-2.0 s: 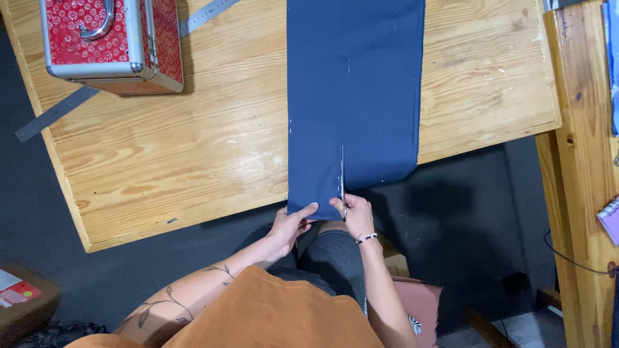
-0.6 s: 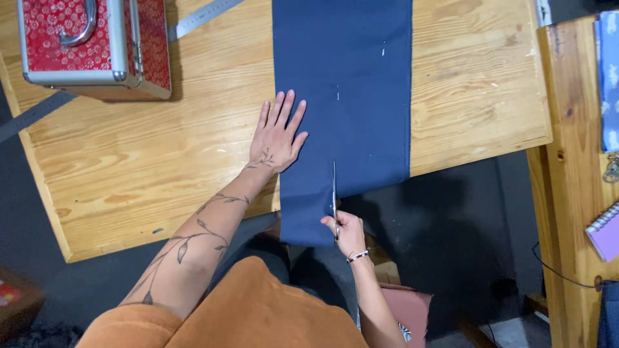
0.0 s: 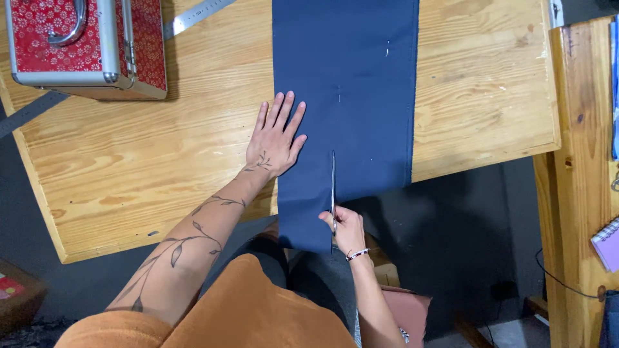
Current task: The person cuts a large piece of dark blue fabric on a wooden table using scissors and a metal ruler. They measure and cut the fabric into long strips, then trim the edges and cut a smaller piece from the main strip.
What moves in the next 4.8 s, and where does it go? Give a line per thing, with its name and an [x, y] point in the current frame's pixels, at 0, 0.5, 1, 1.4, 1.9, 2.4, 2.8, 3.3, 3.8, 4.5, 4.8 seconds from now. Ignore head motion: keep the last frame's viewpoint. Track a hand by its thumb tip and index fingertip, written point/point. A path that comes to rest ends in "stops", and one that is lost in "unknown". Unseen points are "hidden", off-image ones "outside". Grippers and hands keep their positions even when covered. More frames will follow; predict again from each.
metal scissors: [334, 194] [335, 191] [337, 187] [339, 192] [337, 178] [336, 184] [334, 172] [332, 171] [331, 166] [327, 163] [325, 159]
dark blue fabric strip: [343, 114] [344, 114] [346, 114] [343, 108] [344, 97] [343, 95] [340, 92] [338, 91] [336, 90] [331, 86] [329, 86]
left hand: [306, 135]/[305, 103] [307, 135]/[306, 103] [301, 130]/[299, 98] [291, 126]/[270, 120] [306, 156]/[299, 157] [304, 157]/[299, 157] [303, 160]/[298, 160] [302, 163]/[297, 163] [300, 167]/[296, 165] [300, 179]/[295, 175] [299, 185]/[295, 180]
right hand: [319, 212]/[331, 228] [320, 208]/[333, 225] [318, 205]/[335, 223] [323, 210]/[330, 224] [323, 195]/[330, 216] [317, 197]/[329, 220] [318, 188]/[328, 210] [317, 186]/[329, 207] [314, 182]/[328, 203] [311, 180]/[325, 202] [312, 174]/[322, 195]

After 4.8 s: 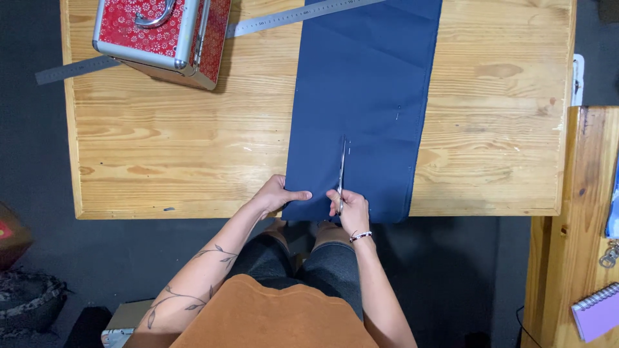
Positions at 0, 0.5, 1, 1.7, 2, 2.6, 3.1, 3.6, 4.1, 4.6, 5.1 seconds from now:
metal scissors: [341, 177] [338, 183] [336, 180] [335, 180] [335, 176] [335, 172] [335, 167] [336, 163] [331, 162] [332, 165] [337, 174]
dark blue fabric strip: [359, 112] [356, 111] [353, 112] [351, 113] [351, 113] [352, 113] [351, 113] [347, 116] stops
left hand: [311, 195]/[308, 189] [307, 203]/[304, 195] [305, 211]/[301, 203] [304, 219]/[300, 209] [303, 222]/[299, 210] [302, 226]/[300, 212] [304, 229]/[299, 215] [300, 237]/[297, 219] [303, 246]/[295, 225] [300, 198]/[295, 194] [310, 141]/[304, 141]
right hand: [326, 187]/[331, 209] [321, 194]/[328, 216] [320, 191]/[327, 214] [319, 191]/[326, 213] [321, 187]/[326, 209] [321, 182]/[326, 206] [318, 179]/[326, 202] [325, 173]/[328, 198] [315, 172]/[322, 196] [317, 175]/[324, 197] [327, 184]/[329, 206]

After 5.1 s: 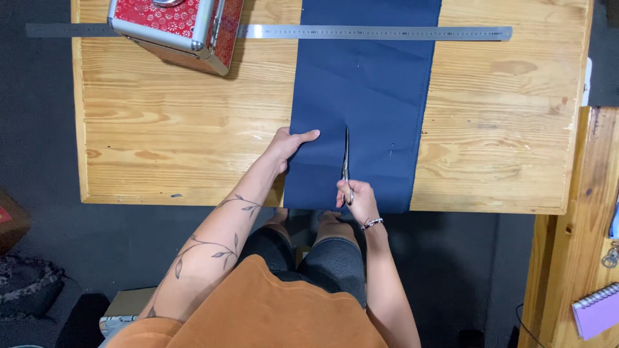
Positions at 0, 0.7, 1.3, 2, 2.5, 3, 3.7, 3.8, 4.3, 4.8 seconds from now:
metal scissors: [346, 166] [345, 152] [343, 160] [341, 162] [341, 162] [341, 154] [339, 159] [338, 161] [336, 166] [337, 159]
left hand: [321, 132]/[314, 132] [319, 138]/[314, 136] [319, 138]/[313, 136] [319, 138]/[313, 136] [319, 139]/[313, 137] [317, 150]/[310, 149] [314, 170]/[308, 165] [312, 172]/[307, 166] [309, 176]/[305, 169] [310, 181]/[306, 172]
right hand: [337, 176]/[337, 198] [332, 163]/[333, 187] [330, 171]/[332, 195] [324, 173]/[330, 196] [323, 173]/[330, 197] [326, 165]/[331, 189] [324, 170]/[327, 194] [322, 171]/[326, 194] [318, 175]/[323, 199] [320, 166]/[324, 191]

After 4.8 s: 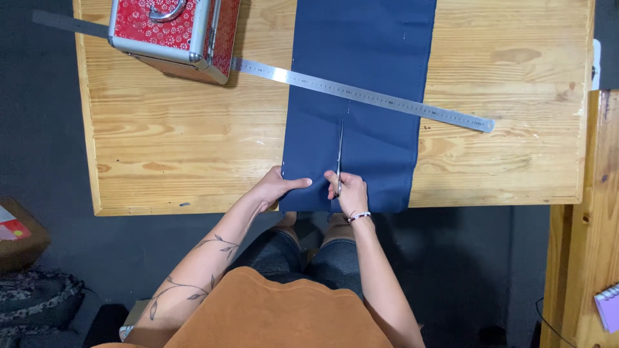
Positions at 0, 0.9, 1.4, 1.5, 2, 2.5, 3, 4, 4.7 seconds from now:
metal scissors: [339, 159] [336, 161] [342, 184] [362, 178] [366, 117] [401, 67] [411, 46] [361, 189] [360, 187]
dark blue fabric strip: [355, 108] [353, 107] [352, 100] [352, 100] [359, 94] [366, 91] [375, 95] [374, 106] [375, 110]
long metal ruler: [267, 72] [267, 72] [267, 72] [267, 72] [266, 80] [292, 69] [299, 41] stops
left hand: [314, 183]/[310, 174] [308, 185]/[304, 176] [306, 151]/[302, 151] [305, 154]/[301, 154] [308, 169]/[304, 170] [321, 173]/[316, 177] [331, 184]/[326, 191] [328, 187]/[326, 187] [330, 169]/[327, 168]
right hand: [324, 168]/[328, 193] [318, 169]/[326, 194] [329, 196]/[329, 215] [344, 193]/[340, 203] [366, 143]/[385, 124] [402, 98]/[413, 80] [393, 83]/[420, 80] [349, 205]/[349, 220] [344, 200]/[350, 221]

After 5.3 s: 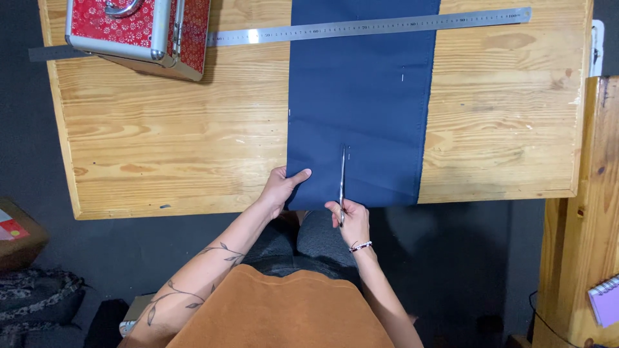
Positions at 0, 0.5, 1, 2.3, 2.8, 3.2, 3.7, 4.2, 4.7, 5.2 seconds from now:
metal scissors: [342, 187] [344, 178] [343, 175] [344, 159] [345, 154] [343, 147] [344, 147] [345, 136] [346, 126] [346, 117]
dark blue fabric strip: [358, 106] [359, 104] [359, 101] [359, 96] [358, 91] [358, 88] [358, 86] [358, 82] stops
left hand: [310, 170]/[309, 170] [312, 172]/[310, 171] [311, 172]/[309, 172] [310, 179]/[310, 177] [310, 158]/[310, 155] [308, 125]/[307, 124] [307, 109]/[307, 111] [313, 93]/[310, 93] [314, 91]/[310, 92] [314, 84]/[310, 84]
right hand: [325, 198]/[333, 223] [329, 192]/[335, 214] [325, 189]/[334, 214] [326, 170]/[335, 197] [330, 163]/[337, 187] [328, 157]/[335, 184] [328, 158]/[336, 184] [330, 144]/[339, 171] [332, 139]/[340, 166] [328, 127]/[338, 158]

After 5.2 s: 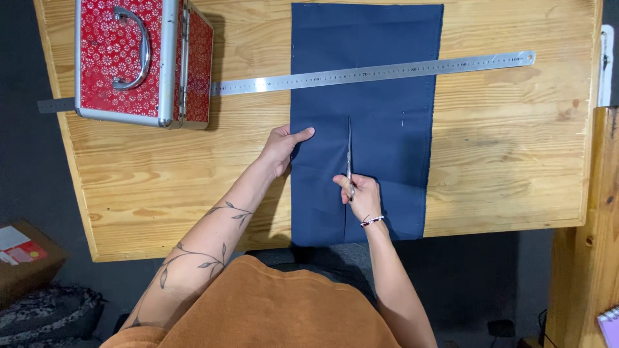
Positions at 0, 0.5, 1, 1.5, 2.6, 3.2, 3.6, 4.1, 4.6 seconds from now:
metal scissors: [349, 160] [350, 149] [347, 147] [348, 137] [350, 132] [347, 138] [346, 148] [345, 152] [344, 123]
long metal ruler: [284, 82] [284, 82] [284, 82] [284, 82] [284, 82] [280, 84] [278, 75] [261, 27] [256, 18]
left hand: [316, 129]/[312, 128] [316, 130]/[313, 129] [315, 130]/[311, 129] [316, 130]/[312, 129] [313, 118]/[308, 121] [315, 86]/[314, 74] [316, 82]/[315, 62] [295, 30]/[292, 8] [325, 23]/[339, 14]
right hand: [332, 172]/[342, 200] [334, 160]/[342, 187] [329, 160]/[341, 187] [332, 147]/[340, 175] [332, 143]/[343, 170] [334, 150]/[342, 177] [335, 161]/[340, 186] [332, 167]/[339, 190] [331, 132]/[337, 159]

